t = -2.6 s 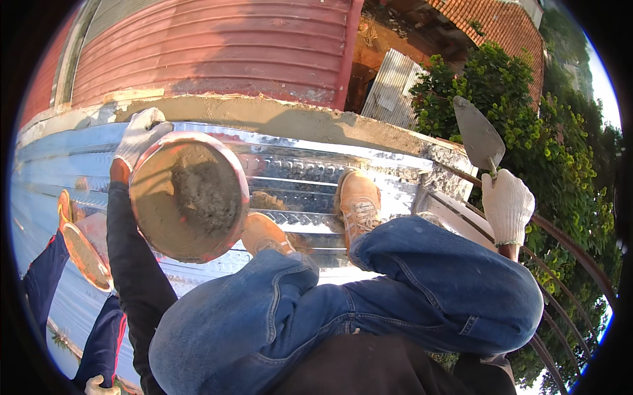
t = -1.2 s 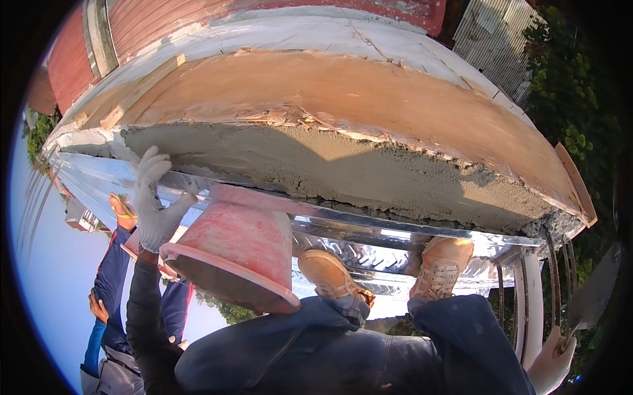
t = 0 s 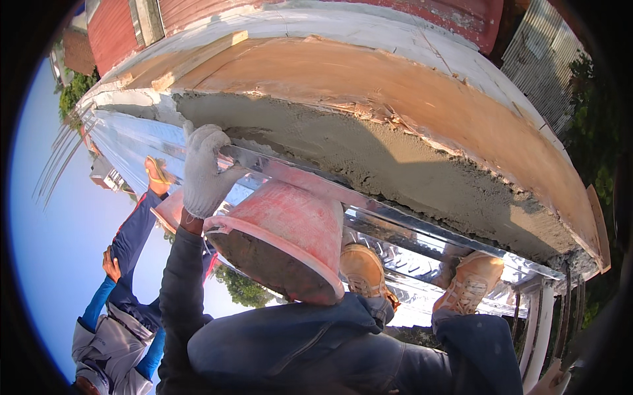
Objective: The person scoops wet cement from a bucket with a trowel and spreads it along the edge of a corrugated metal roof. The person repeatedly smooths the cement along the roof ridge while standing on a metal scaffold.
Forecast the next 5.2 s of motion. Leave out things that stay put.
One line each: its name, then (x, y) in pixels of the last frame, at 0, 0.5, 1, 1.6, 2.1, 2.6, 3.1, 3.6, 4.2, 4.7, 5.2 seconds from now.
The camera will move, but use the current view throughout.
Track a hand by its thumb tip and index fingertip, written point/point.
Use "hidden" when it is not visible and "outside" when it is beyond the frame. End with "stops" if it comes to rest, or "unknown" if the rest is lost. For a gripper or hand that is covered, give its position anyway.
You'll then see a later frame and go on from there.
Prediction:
pink cement bucket: (279, 242) (279, 242) (282, 246) (295, 287) (294, 263) (291, 233) (293, 236) (297, 227) (292, 236) stops
pointed metal trowel: hidden hidden (289, 275) (332, 249) (321, 281) (186, 208) (256, 114) (242, 91) (267, 141) (222, 77) (252, 124)
left hand: (246, 162)/(226, 142) (225, 159)/(198, 131) (222, 236)/(230, 216) (223, 269)/(239, 247) (228, 252)/(236, 231) (227, 230)/(238, 214) (229, 235)/(244, 222) (229, 231)/(242, 208) (227, 232)/(240, 216) stops

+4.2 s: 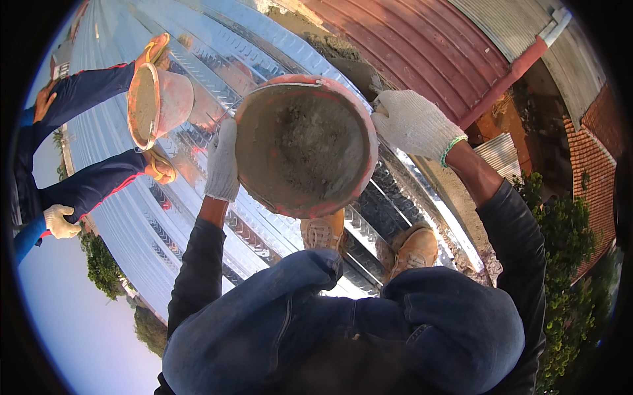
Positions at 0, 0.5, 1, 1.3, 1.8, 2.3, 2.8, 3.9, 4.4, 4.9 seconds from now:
pointed metal trowel: (354, 73) (374, 30) (348, 60) (359, 41) (353, 36) (362, 57) (360, 36) (385, 94) (412, 70) (402, 101)
right hand: (375, 113)/(391, 113) (392, 76)/(402, 75) (375, 106)/(385, 96) (390, 81)/(397, 73) (382, 84)/(389, 73) (405, 90)/(404, 77) (394, 57)/(397, 44) (409, 119)/(424, 121) (445, 101)/(456, 103) (432, 128)/(444, 128)

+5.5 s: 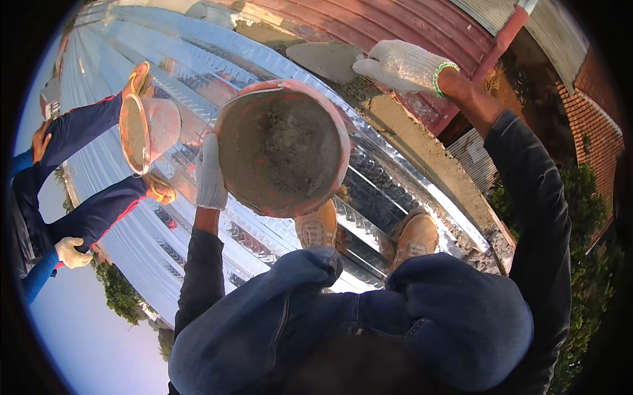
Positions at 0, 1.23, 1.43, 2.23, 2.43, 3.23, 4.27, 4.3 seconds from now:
pink cement bucket: (282, 148) (276, 148) (277, 148) (282, 156) (283, 150) (310, 151) (318, 158) (318, 158)
pointed metal trowel: (329, 60) (405, 128) (391, 111) (291, 44) (326, 64) (352, 136) (337, 108) (336, 108)
left hand: (206, 136)/(222, 132) (204, 135)/(221, 130) (204, 135)/(221, 130) (204, 146)/(218, 141) (209, 139)/(222, 135) (231, 118)/(244, 115) (246, 123)/(256, 127) (246, 122)/(257, 125)
right hand: (354, 67)/(384, 81) (443, 150)/(458, 149) (438, 128)/(452, 125) (320, 40)/(334, 35) (354, 58)/(386, 66) (427, 172)/(435, 152) (393, 158)/(386, 139) (391, 156)/(384, 136)

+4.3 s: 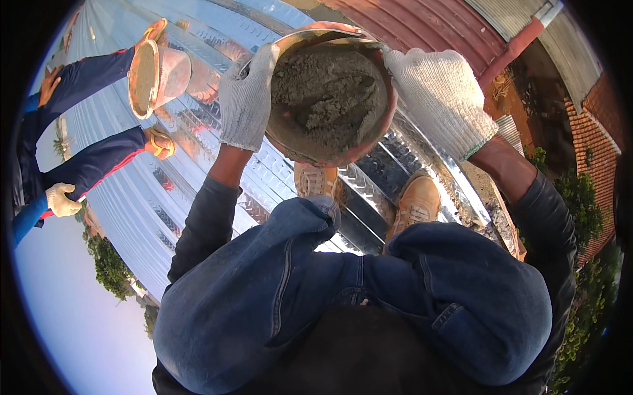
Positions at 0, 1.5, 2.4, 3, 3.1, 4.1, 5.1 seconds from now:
pink cement bucket: (329, 95) (330, 92) (329, 93) (332, 96) (328, 97) (330, 95) (292, 99)
pointed metal trowel: (352, 47) (349, 91) (336, 111) (338, 95) (343, 80) (328, 117) (318, 95)
left hand: (266, 50)/(274, 60) (250, 54)/(263, 55) (262, 57)/(271, 56) (258, 56)/(272, 57) (257, 57)/(270, 57) (256, 55)/(270, 58) (218, 71)/(234, 74)
right hand: (401, 97)/(395, 78) (411, 137)/(411, 121) (373, 160)/(388, 154) (381, 127)/(392, 123) (392, 118)/(405, 112) (372, 148)/(387, 143) (375, 138)/(382, 149)

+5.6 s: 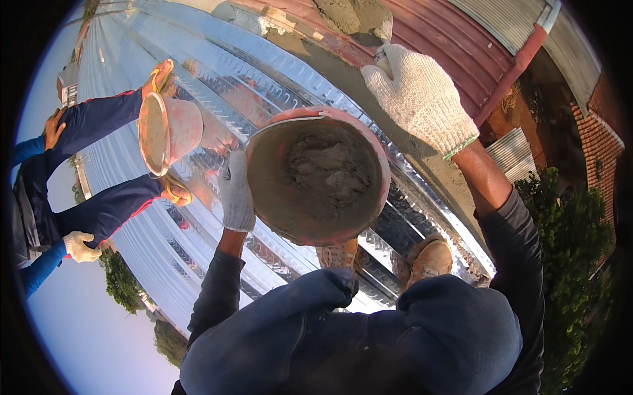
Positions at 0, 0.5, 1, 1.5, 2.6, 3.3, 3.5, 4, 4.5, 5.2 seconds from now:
pointed metal trowel: (356, 16) (311, 30) (303, 57) (339, 75) (358, 70) (355, 74) (356, 82) (378, 54) (370, 63) (398, 98)
right hand: (366, 74)/(381, 67) (335, 41)/(346, 52) (326, 58)/(352, 71) (367, 84)/(393, 96) (397, 98)/(410, 93) (392, 95)/(406, 89) (389, 102)/(402, 97) (408, 82)/(421, 78) (411, 97)/(417, 83) (438, 145)/(445, 130)

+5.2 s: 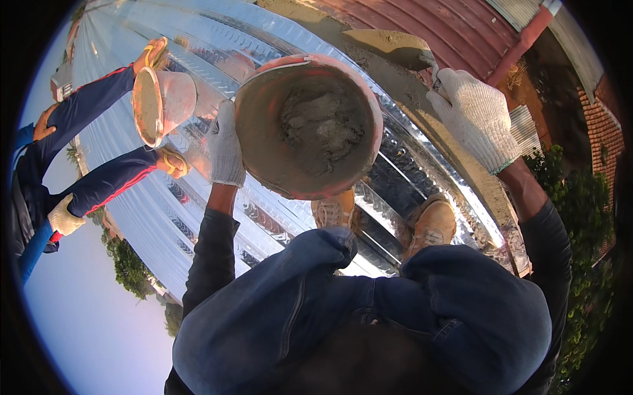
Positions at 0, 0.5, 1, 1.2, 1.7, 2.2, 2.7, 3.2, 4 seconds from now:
pink cement bucket: (309, 126) (337, 126) (326, 126) (304, 133) (315, 132) (316, 131) (314, 128) (325, 123) (345, 130)
pointed metal trowel: (394, 48) (353, 136) (331, 166) (320, 98) outside outside (289, 7) (398, 19) (350, 165)
left hand: (224, 105)/(241, 104) (258, 97)/(269, 93) (239, 94)/(253, 93) (227, 98)/(241, 99) (233, 105)/(249, 109) (237, 105)/(252, 110) (232, 101)/(248, 106) (251, 91)/(267, 88) (271, 91)/(278, 95)
right hand: (438, 95)/(445, 81) (416, 159)/(423, 146) (385, 200)/(395, 194) (386, 153)/(399, 151) outside outside/(308, 6) (311, 24)/(337, 29) (469, 74)/(475, 51) (394, 185)/(411, 181)

